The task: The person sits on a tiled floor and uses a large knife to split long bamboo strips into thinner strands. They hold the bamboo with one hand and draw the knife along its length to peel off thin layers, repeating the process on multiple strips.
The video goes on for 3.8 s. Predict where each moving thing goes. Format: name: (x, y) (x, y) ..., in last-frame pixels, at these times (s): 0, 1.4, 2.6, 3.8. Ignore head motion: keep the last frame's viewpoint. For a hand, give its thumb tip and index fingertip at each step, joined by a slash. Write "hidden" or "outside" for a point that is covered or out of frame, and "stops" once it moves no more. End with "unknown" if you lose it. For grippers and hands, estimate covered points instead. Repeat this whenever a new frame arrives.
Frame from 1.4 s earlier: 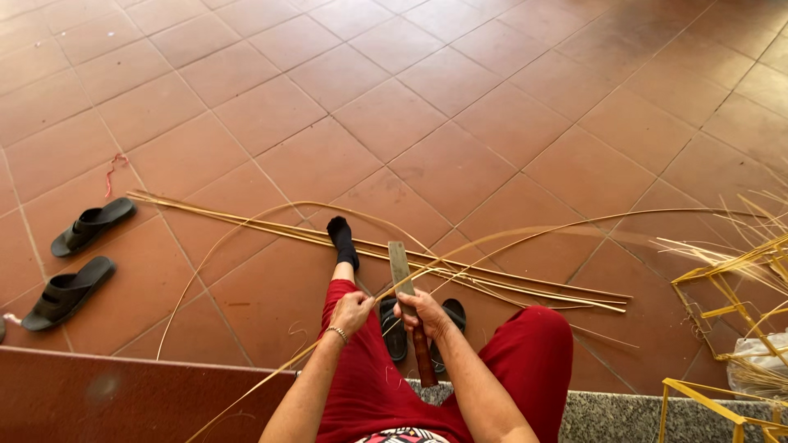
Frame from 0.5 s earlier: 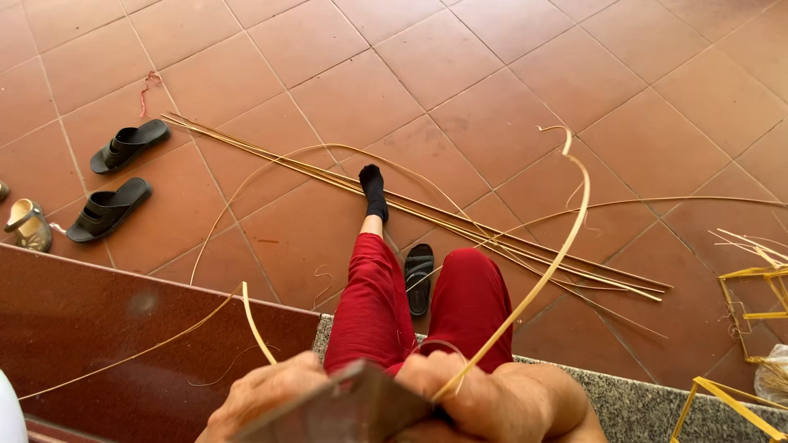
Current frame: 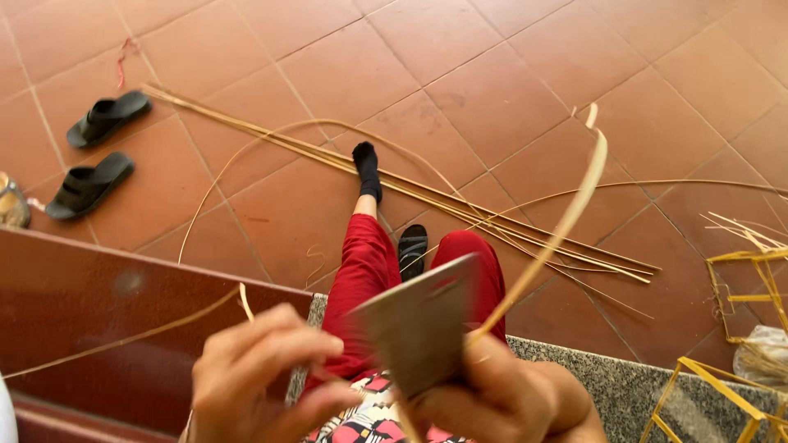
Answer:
large cleaver knife with wooden handle: (425, 357) (501, 227) (463, 249) (425, 216)
long thin bamboo strip: (483, 332) (433, 275) (419, 270) (396, 230)
left hand: (349, 402)/(317, 358) (400, 288)/(380, 289) (395, 275)/(368, 290) (375, 240)/(378, 243)
right hand: (436, 399)/(415, 380) (492, 231)/(485, 225) (452, 263)/(442, 258) (420, 214)/(412, 215)

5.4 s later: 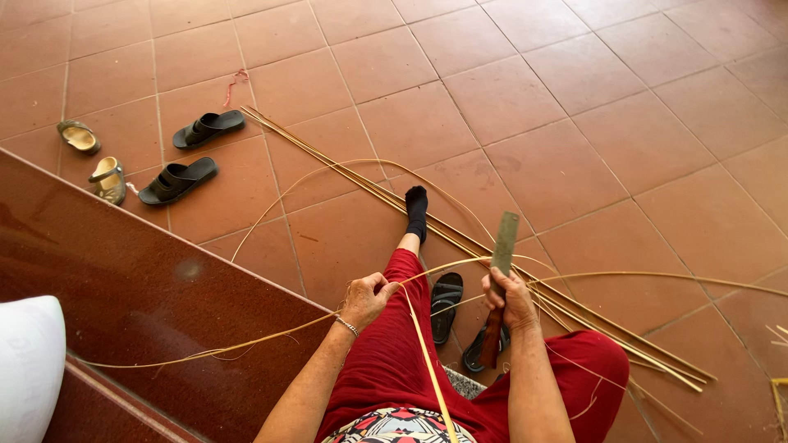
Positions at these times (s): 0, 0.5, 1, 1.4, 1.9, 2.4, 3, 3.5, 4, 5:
large cleaver knife with wooden handle: (499, 277) (450, 296) (451, 294) (450, 290) (463, 293) (449, 304) (450, 305) (454, 299) (469, 306) (455, 310)
long thin bamboo strip: (437, 268) (432, 291) (436, 293) (435, 293) (439, 285) (438, 296) (441, 298) (434, 298) (444, 301) (431, 284)
left hand: (398, 285)/(390, 292) (430, 290)/(409, 299) (433, 292)/(424, 298) (431, 295)/(409, 296) (429, 288)/(419, 290) (437, 292)/(421, 299) (439, 292)/(421, 300) (416, 299)/(400, 302) (434, 300)/(421, 298) (434, 280)/(425, 292)
right hand: (495, 266)/(490, 267) (443, 290)/(435, 289) (441, 290)/(436, 290) (442, 287)/(438, 286) (453, 288)/(445, 286) (442, 295)/(438, 296) (441, 295)/(438, 294) (443, 292)/(440, 291) (453, 286)/(450, 284) (451, 297)/(444, 296)

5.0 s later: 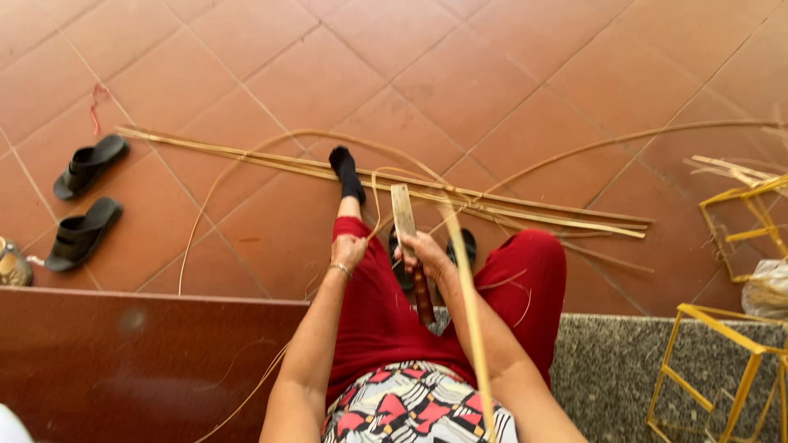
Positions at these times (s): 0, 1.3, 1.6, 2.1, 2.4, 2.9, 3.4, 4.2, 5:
large cleaver knife with wooden handle: (409, 242) (346, 411) (376, 431) (491, 333) (475, 292) (460, 261) (472, 253) (429, 300) (436, 284)
long thin bamboo strip: (376, 229) (408, 375) (392, 407) (409, 352) (421, 336) (421, 295) (405, 291) (405, 302) (394, 302)
left hand: (374, 225)/(371, 240) (359, 383)/(353, 369) (352, 388)/(354, 372) (365, 365)/(336, 372) (387, 346)/(358, 366) (405, 303)/(372, 314) (383, 303)/(348, 308) (405, 307)/(365, 310) (352, 324)/(325, 333)
right hand: (401, 232)/(395, 233) (400, 404)/(380, 376) (399, 432)/(365, 400) (448, 352)/(438, 331) (452, 324)/(442, 302) (446, 283)/(441, 264) (460, 277)/(443, 252) (424, 327)/(408, 307) (426, 307)/(411, 292)

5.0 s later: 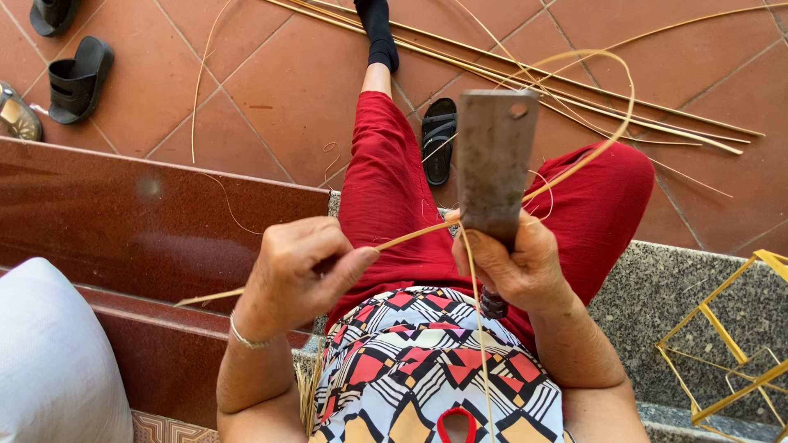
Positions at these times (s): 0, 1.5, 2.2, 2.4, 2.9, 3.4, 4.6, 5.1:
large cleaver knife with wooden handle: (491, 209) (452, 188) (462, 154) (460, 152) (434, 169) (430, 165) (454, 128) (463, 126)
long thin bamboo strip: (431, 229) (419, 195) (418, 168) (418, 160) (403, 163) (401, 161) (407, 140) (404, 136)
left hand: (374, 255)/(340, 263) (401, 208)/(374, 217) (394, 180)/(372, 200) (402, 171)/(383, 186) (396, 167)/(390, 167) (388, 164)/(388, 168) (385, 164)/(387, 163) (378, 160)/(378, 161)
right hand: (472, 238)/(454, 215) (444, 203)/(429, 193) (451, 159)/(439, 149) (448, 152)/(438, 141) (421, 176)/(409, 161) (423, 160)/(410, 153) (441, 124)/(430, 117) (450, 119)/(435, 104)

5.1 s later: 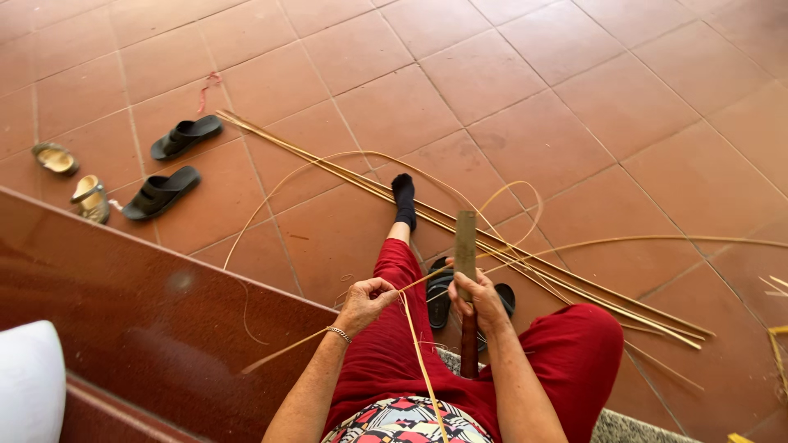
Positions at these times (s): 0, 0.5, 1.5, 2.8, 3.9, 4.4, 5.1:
large cleaver knife with wooden handle: (465, 281) (431, 292) (447, 287) (433, 294) (436, 288) (430, 289) (460, 299)
long thin bamboo strip: (421, 279) (416, 285) (420, 285) (419, 287) (415, 278) (417, 272) (435, 307)
left hand: (397, 293)/(396, 295) (410, 289)/(402, 294) (403, 294)/(392, 299) (418, 286)/(406, 292) (413, 277)/(411, 279) (415, 271)/(409, 279) (418, 306)/(416, 305)
right hand: (457, 273)/(447, 263) (422, 289)/(417, 285) (432, 277)/(428, 274) (414, 287)/(411, 283) (419, 273)/(411, 270) (421, 280)/(414, 272) (448, 327)/(436, 295)

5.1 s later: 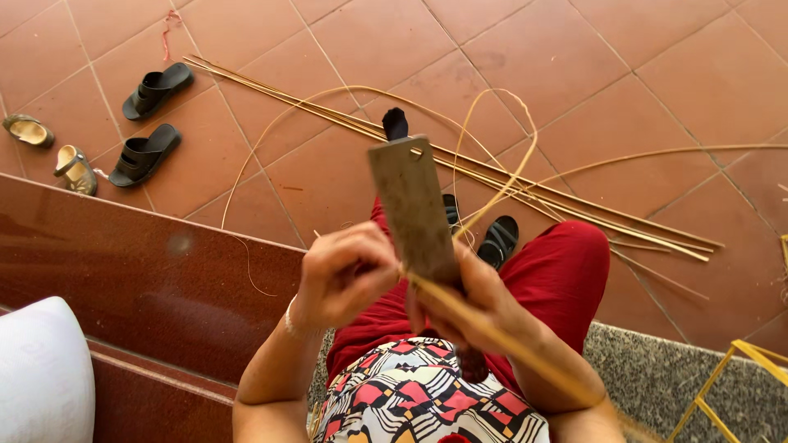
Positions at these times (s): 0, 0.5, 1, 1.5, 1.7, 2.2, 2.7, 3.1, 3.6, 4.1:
large cleaver knife with wooden handle: (433, 258) (407, 431) (472, 328) (504, 285) (512, 270) (508, 239) (459, 280) (475, 269) (465, 252) (470, 249)
long thin bamboo strip: (406, 272) (386, 406) (431, 369) (451, 330) (445, 305) (432, 273) (433, 290) (420, 286) (428, 265) (432, 261)
left hand: (388, 273)/(384, 273) (341, 428)/(355, 395) (404, 386)/(350, 408) (443, 345)/(391, 340) (423, 321)/(373, 320) (403, 283)/(371, 290) (424, 290)/(393, 291) (374, 292)/(356, 296) (410, 270)/(392, 284) (414, 267)/(400, 264)
right hand: (423, 291)/(407, 258) (412, 436)/(390, 415) (464, 367)/(451, 328) (485, 308)/(476, 283) (489, 290)/(485, 271) (487, 246)/(488, 233) (451, 305)/(435, 286) (461, 289)/(452, 276) (454, 257)/(446, 250) (461, 248)/(453, 242)

